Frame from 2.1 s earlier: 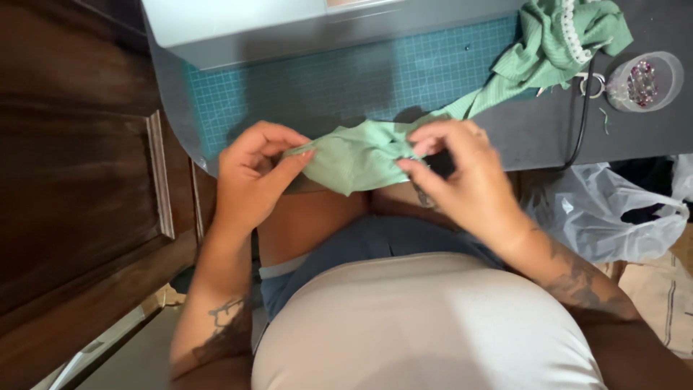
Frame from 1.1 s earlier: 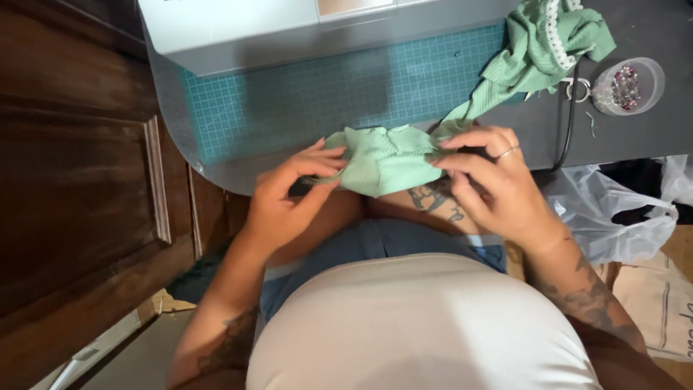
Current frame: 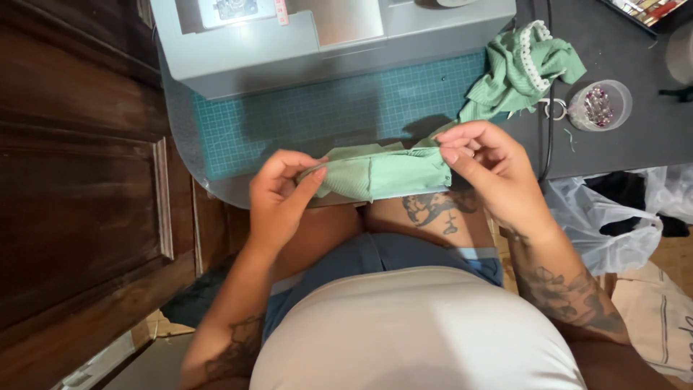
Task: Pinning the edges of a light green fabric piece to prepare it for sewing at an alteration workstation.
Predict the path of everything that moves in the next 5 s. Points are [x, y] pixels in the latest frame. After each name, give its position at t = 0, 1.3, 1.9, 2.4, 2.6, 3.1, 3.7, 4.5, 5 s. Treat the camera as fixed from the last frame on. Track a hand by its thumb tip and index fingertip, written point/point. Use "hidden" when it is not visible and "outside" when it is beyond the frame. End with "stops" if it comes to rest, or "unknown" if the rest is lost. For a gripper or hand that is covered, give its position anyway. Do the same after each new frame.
light green lace-trimmed fabric garment: [379, 172] [385, 179] [368, 184] [359, 184] [363, 184] [365, 181] [359, 174] [362, 180] [362, 179]
left hand: [324, 170]/[318, 162] [361, 194]/[354, 190] [342, 186]/[337, 182] [346, 189]/[338, 185] [342, 186]/[336, 182] [327, 169]/[322, 161] [305, 161]/[300, 150] [336, 178]/[339, 171] [333, 169]/[332, 164]
right hand: [446, 151]/[443, 131] [394, 202]/[380, 169] [386, 202]/[387, 186] [371, 210]/[374, 195] [380, 196]/[382, 186] [379, 180]/[384, 165] [393, 179]/[406, 145] [387, 182]/[391, 157] [398, 176]/[407, 169]

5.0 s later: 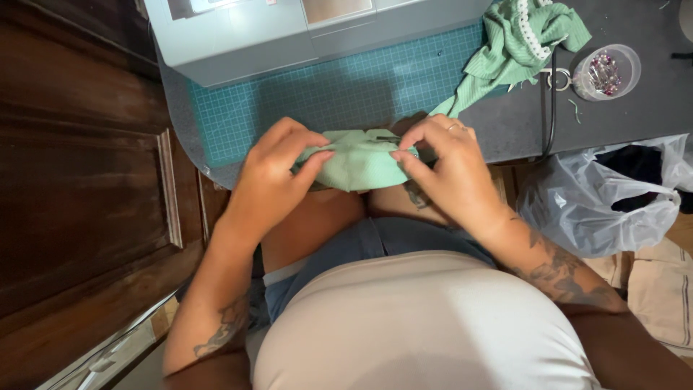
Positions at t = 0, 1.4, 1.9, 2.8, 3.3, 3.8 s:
left hand: [329, 151]/[328, 146] [327, 171]/[351, 168] [327, 169]/[348, 170] [337, 151]/[332, 147] [331, 148]/[332, 138] [338, 156]/[338, 145]
right hand: [395, 157]/[404, 149] [407, 159]/[391, 156] [410, 162]/[391, 160] [394, 147]/[394, 145] [406, 142]/[384, 143] [406, 144]/[384, 144]

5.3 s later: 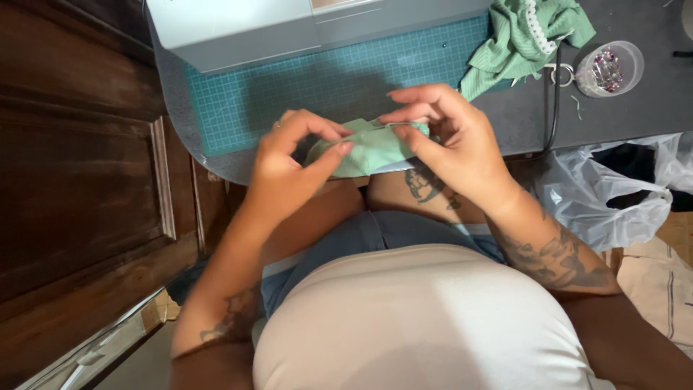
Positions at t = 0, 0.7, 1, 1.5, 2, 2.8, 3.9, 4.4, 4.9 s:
light green lace-trimmed fabric garment: [370, 147] [365, 148] [370, 146] [369, 144] [374, 147] [374, 147] [378, 151] [382, 149] [392, 134]
left hand: [347, 144]/[337, 142] [331, 134]/[317, 126] [353, 144]/[344, 130] [344, 147]/[352, 156] [360, 154]/[359, 149] [372, 149]/[353, 131] [374, 142]/[379, 137] [377, 138]/[379, 128] [372, 118]/[368, 114]
right hand: [392, 131]/[388, 96] [398, 142]/[405, 102] [408, 140]/[406, 126] [414, 141]/[395, 144] [405, 146]/[394, 142] [392, 142]/[404, 132] [395, 134]/[397, 129] [393, 133]/[397, 117] [460, 53]/[438, 25]

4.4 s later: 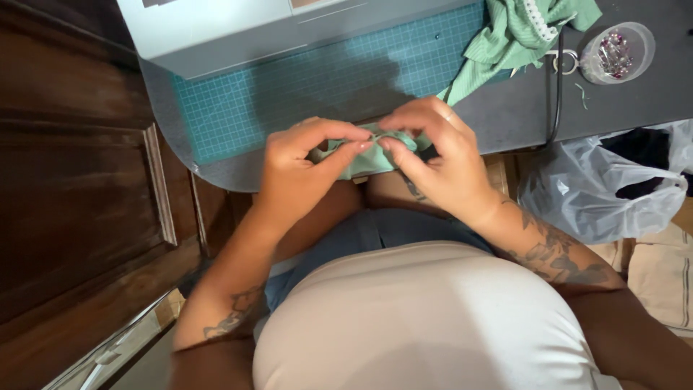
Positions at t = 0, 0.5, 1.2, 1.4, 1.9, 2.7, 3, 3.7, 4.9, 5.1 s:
light green lace-trimmed fabric garment: [371, 155] [381, 139] [376, 140] [382, 142] [380, 144] [379, 143] [377, 141] [384, 135] [368, 135] [366, 136]
sewing pin: hidden hidden hidden hidden [426, 39] [431, 41] [415, 72] [373, 151] stops
left hand: [366, 143]/[367, 134] [360, 123]/[355, 119] [352, 126]/[347, 120] [356, 127]/[352, 122] [351, 131]/[348, 126] [351, 131]/[347, 126] [354, 128]/[352, 122] [369, 137]/[368, 132] [359, 151]/[359, 152] [357, 155]/[362, 164]
right hand: [381, 138]/[385, 121] [453, 46]/[428, 18] [458, 31]/[451, 2] [428, 53]/[437, 24] [436, 33]/[443, 36] [430, 45]/[440, 38] [446, 126]/[435, 143] [369, 164]/[376, 166] [377, 152]/[388, 144] [373, 155]/[386, 148]

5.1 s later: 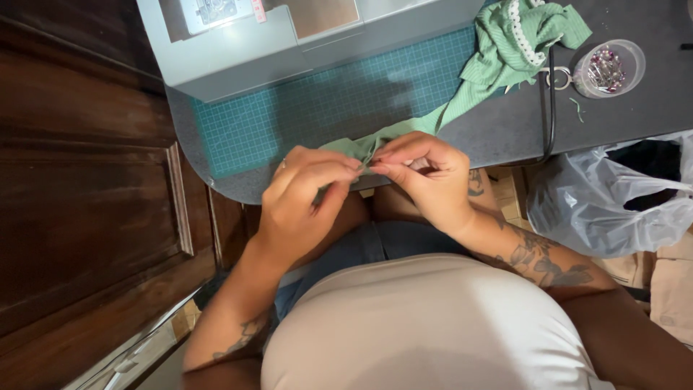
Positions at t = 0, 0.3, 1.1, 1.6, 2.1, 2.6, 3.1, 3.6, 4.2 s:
light green lace-trimmed fabric garment: [364, 149] [365, 152] [370, 157] [367, 167] [343, 145] [347, 141] [315, 123] [294, 140] [360, 140]
left hand: [354, 167]/[358, 175] [349, 168]/[354, 171] [375, 166]/[365, 158] [356, 160]/[342, 149] [296, 116]/[292, 108] [306, 181]/[299, 178] [233, 125]/[237, 131] [213, 140]/[218, 112] [299, 161]/[269, 149]
right hand: [372, 167]/[384, 161] [375, 166]/[384, 158] [373, 162]/[375, 148] [374, 157]/[369, 113] [401, 118]/[395, 84] [448, 113]/[449, 108] [437, 95]/[438, 77] [352, 145]/[352, 134] [414, 106]/[419, 83]

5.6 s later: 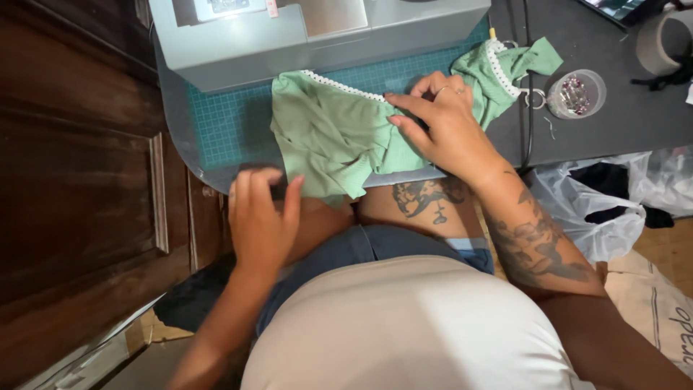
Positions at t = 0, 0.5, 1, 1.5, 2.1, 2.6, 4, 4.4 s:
light green lace-trimmed fabric garment: [341, 139] [337, 138] [329, 136] [329, 144] [329, 144] [329, 144] [324, 142] [321, 143]
left hand: [301, 179]/[280, 177] [324, 209]/[312, 202] [237, 192]/[232, 198] [245, 170]/[228, 176] [257, 187]/[240, 186] [251, 172]/[236, 179] [270, 78]/[264, 92] [277, 79]/[241, 88]
right hand: [395, 119]/[390, 101] [407, 140]/[403, 120] [402, 150]/[395, 136] [424, 141]/[419, 126] [392, 143]/[386, 131] [325, 159]/[320, 127] [431, 156]/[426, 150] [392, 172]/[385, 152]

